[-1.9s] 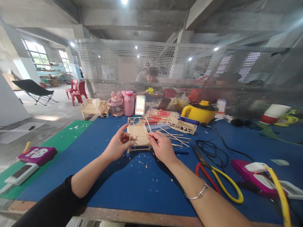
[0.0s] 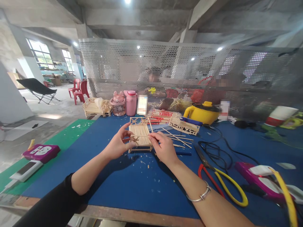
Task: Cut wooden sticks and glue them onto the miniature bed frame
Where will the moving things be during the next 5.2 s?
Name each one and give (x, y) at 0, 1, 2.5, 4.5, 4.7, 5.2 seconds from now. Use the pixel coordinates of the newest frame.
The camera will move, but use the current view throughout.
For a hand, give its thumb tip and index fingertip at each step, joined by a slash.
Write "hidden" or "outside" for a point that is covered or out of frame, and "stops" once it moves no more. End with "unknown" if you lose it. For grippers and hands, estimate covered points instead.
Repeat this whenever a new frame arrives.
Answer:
miniature wooden bed frame: (141, 134) (141, 134) (137, 127) stops
blue-handled cutting pliers: (182, 154) (182, 154) (182, 154) hidden (166, 171) (166, 172)
left hand: (135, 142)/(131, 123) (138, 138)/(132, 122) (173, 124)/(161, 136) (130, 136)/(128, 141) (131, 137)/(129, 141) (132, 138)/(129, 142)

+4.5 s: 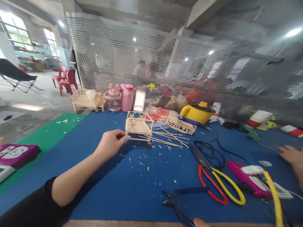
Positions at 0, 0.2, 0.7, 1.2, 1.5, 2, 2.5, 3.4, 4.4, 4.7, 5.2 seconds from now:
left hand: (130, 136)/(126, 140) (131, 137)/(127, 141) (132, 138)/(127, 142) (131, 147)/(128, 149) (124, 140)/(121, 143) (124, 147)/(119, 149) (122, 146)/(117, 148) (128, 147)/(123, 147) (129, 144)/(124, 144) (130, 142)/(122, 139) (151, 163)/(147, 162)

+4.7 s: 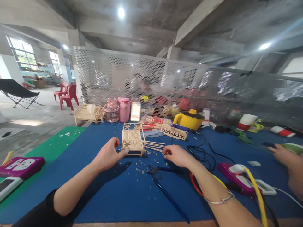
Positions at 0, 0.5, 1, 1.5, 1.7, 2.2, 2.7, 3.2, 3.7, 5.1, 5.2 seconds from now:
blue-handled cutting pliers: (161, 177) (161, 177) (161, 177) (161, 177) (161, 177) (161, 177) (161, 176) (178, 160) (172, 159) (174, 157) (175, 157)
long wooden stick: hidden hidden hidden hidden hidden (145, 170) (155, 154) (153, 153) (151, 153) (155, 168) (154, 164)
left hand: (126, 149)/(119, 147) (143, 165)/(140, 165) (149, 160)/(149, 160) (146, 161)/(145, 161) (145, 159)/(145, 160) (160, 168)/(163, 163) (152, 158)/(157, 156) (149, 156)/(153, 155) (154, 158)/(154, 167) (154, 166)/(156, 171) (152, 164)/(155, 170)
right hand: (163, 153)/(164, 153) (150, 150)/(145, 139) (161, 153)/(161, 149) unknown

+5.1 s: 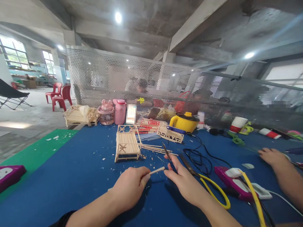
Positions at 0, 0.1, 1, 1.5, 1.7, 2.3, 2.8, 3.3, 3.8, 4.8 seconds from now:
blue-handled cutting pliers: (170, 161) (171, 161) (162, 171) (162, 169) (161, 169) (156, 182) (157, 181) (161, 179) (183, 178) (169, 168)
long wooden stick: (151, 173) (150, 170) (147, 164) (148, 164) (147, 163) (137, 154) (136, 156) (137, 153) (126, 170) (130, 170)
short wooden stick piece: hidden hidden hidden hidden hidden hidden hidden (146, 178) (149, 178) (150, 173)
left hand: (149, 172)/(152, 177) (148, 169)/(150, 176) (147, 164)/(150, 171) (148, 164)/(151, 172) (148, 164)/(150, 174) (135, 152)/(136, 160) (144, 159)/(144, 157) (137, 153)/(140, 158) (145, 176)/(146, 179) (146, 170)/(146, 173)
right hand: (165, 166)/(163, 154) (167, 169)/(165, 155) (162, 181)/(153, 165) (164, 179)/(153, 171) (162, 175)/(154, 170) (158, 188)/(146, 194) (165, 188)/(144, 194) (169, 187)/(150, 191) (191, 190)/(169, 183) (165, 176)/(160, 170)

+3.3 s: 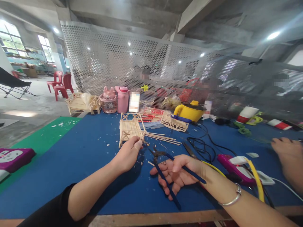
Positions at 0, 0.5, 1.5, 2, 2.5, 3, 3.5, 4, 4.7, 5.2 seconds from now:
blue-handled cutting pliers: (166, 165) (189, 164) (174, 155) (170, 153) (170, 153) (170, 152) (170, 153) (171, 153) (163, 158) (160, 155)
long wooden stick: (142, 140) (130, 156) (135, 156) (134, 156) (134, 156) (135, 156) (135, 156) (137, 153) (148, 152) (146, 149)
short wooden stick piece: (151, 163) (153, 164) (155, 159) stops
left hand: (142, 140)/(144, 145) (150, 162)/(150, 164) (150, 156)/(150, 159) (149, 156)/(151, 159) (149, 157)/(152, 158) (148, 157)/(150, 158) (148, 157)/(151, 159) (148, 150)/(150, 152) (152, 148)/(153, 152) (149, 147)/(150, 159)
right hand: (174, 172)/(154, 175) (197, 176)/(174, 169) (170, 162)/(164, 157) (166, 162)/(161, 157) (166, 161)/(160, 156) (166, 161)/(161, 157) (166, 162)/(160, 157) (171, 165)/(165, 160) (168, 168)/(156, 161) (164, 169)/(161, 159)

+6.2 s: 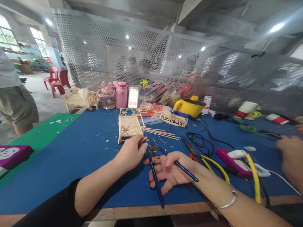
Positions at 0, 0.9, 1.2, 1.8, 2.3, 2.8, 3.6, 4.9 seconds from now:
blue-handled cutting pliers: (162, 162) (166, 153) (163, 153) (164, 147) (165, 159) (164, 160) (174, 151) (163, 155)
long wooden stick: (141, 141) (148, 142) (150, 145) (150, 149) (139, 140) (140, 141) (146, 144) (152, 147)
left hand: (146, 143)/(147, 142) (150, 141)/(152, 146) (153, 144)/(153, 151) (152, 145)/(151, 155) (144, 142)/(146, 139) (146, 142)/(147, 138) (149, 144)/(150, 153) (155, 149)/(156, 158)
right hand: (169, 167)/(149, 165) (172, 164)/(160, 151) (168, 163)/(157, 154) (167, 157)/(162, 145) (168, 161)/(153, 162) (168, 164)/(150, 166) (177, 165)/(163, 153) (169, 165)/(153, 153)

